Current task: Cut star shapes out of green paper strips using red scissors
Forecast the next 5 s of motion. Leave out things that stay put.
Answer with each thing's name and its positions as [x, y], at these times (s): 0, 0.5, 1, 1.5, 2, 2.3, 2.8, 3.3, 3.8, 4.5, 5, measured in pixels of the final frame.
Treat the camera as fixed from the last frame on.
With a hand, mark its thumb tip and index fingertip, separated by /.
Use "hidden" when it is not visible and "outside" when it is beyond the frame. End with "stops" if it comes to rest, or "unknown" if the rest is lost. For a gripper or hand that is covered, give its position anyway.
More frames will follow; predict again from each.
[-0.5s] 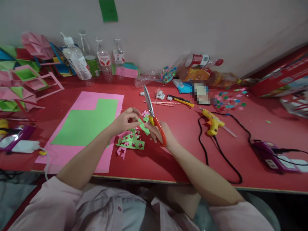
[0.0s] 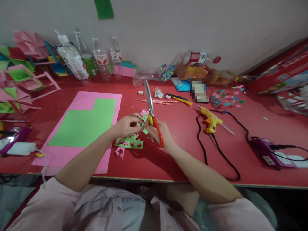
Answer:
red-handled scissors: [153, 116] [151, 118] [156, 114] [145, 123] stops
green paper strip: [143, 128] [144, 129] [136, 121] stops
small green paper star: hidden hidden [144, 120] [124, 100] stops
left hand: [142, 127]/[141, 128] [140, 129]/[139, 130] [143, 122]/[139, 124] [123, 104]/[121, 106] stops
right hand: [144, 125]/[146, 127] [142, 126]/[146, 128] [145, 120]/[150, 126] [137, 132]/[147, 134] [137, 132]/[146, 136] [136, 129]/[144, 136] [136, 128]/[145, 136] [137, 128]/[146, 136] [137, 129]/[146, 135] [137, 127]/[145, 135] [138, 128]/[143, 136]

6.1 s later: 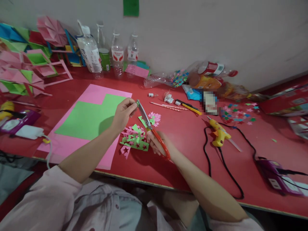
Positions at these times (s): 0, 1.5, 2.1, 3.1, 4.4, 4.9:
red-handled scissors: [152, 128] [166, 119] [168, 114] [165, 116] [155, 127] [154, 127]
green paper strip: [143, 123] [143, 123] [150, 127] [149, 121] [130, 100] [130, 99]
small green paper star: [138, 103] [154, 122] hidden hidden hidden hidden
left hand: [137, 104]/[135, 108] [154, 125]/[150, 127] [146, 117]/[145, 120] [142, 118]/[139, 117] [134, 100]/[134, 108] [133, 101]/[135, 107]
right hand: [145, 128]/[148, 139] [153, 125]/[156, 128] [161, 123]/[161, 124] [158, 122]/[161, 125] [147, 132]/[154, 137] [145, 134]/[154, 138]

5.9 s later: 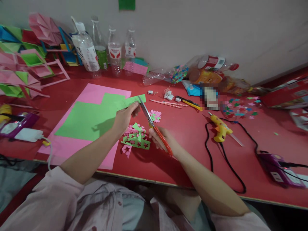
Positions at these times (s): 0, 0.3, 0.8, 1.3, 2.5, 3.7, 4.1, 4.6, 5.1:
red-handled scissors: [154, 126] [153, 125] [153, 125] [154, 125] [160, 123] [157, 125] [156, 125] stops
green paper strip: [133, 101] [133, 101] [132, 101] [133, 100] [137, 103] [135, 105] [135, 104] [137, 106] [138, 107]
left hand: [137, 101]/[139, 108] [137, 101]/[138, 108] [137, 101]/[139, 108] [137, 101]/[138, 108] [136, 102]/[137, 106] [135, 103]/[131, 108] [134, 103]/[131, 107] [138, 103]/[133, 108] [139, 102]/[134, 109]
right hand: [147, 129]/[151, 137] [147, 129]/[152, 137] [146, 129]/[152, 138] [146, 128]/[153, 137] [152, 126]/[159, 132] [151, 128]/[156, 136] [149, 128]/[156, 137] [149, 127]/[153, 137] [149, 127]/[151, 138]

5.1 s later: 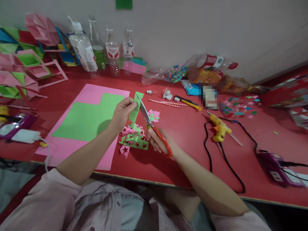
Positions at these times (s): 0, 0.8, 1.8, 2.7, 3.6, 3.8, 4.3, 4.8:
green paper strip: [136, 107] [135, 107] [143, 104] [124, 99] [119, 88] stops
left hand: [137, 102]/[132, 108] [137, 102]/[132, 108] [149, 115]/[146, 113] [131, 98]/[132, 103] [131, 97]/[130, 100] stops
right hand: [146, 127]/[149, 138] [145, 127]/[150, 138] [155, 121]/[151, 136] [145, 128]/[149, 138] [143, 130]/[148, 139] [143, 132]/[148, 139] [143, 130]/[148, 138] [144, 129]/[151, 139]

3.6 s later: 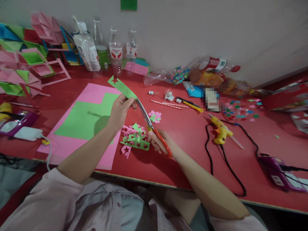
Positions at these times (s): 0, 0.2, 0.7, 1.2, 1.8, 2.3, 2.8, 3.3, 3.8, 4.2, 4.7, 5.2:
green paper strip: [122, 88] [123, 88] [123, 88] [124, 87] [124, 86] [127, 88] [127, 88] [130, 100] [131, 101] [131, 101] [132, 101] [129, 98]
left hand: [134, 97]/[133, 101] [134, 98]/[133, 101] [133, 99]/[132, 103] [133, 99]/[133, 103] [134, 100]/[133, 103] [135, 101]/[134, 103] [135, 102]/[134, 104] [134, 101]/[133, 111] stops
right hand: [145, 131]/[150, 140] [145, 132]/[149, 140] [146, 131]/[150, 139] [146, 130]/[153, 140] [147, 128]/[153, 140] [146, 128]/[153, 139] [146, 128]/[153, 139] [151, 127]/[153, 140] [150, 128]/[150, 140] stops

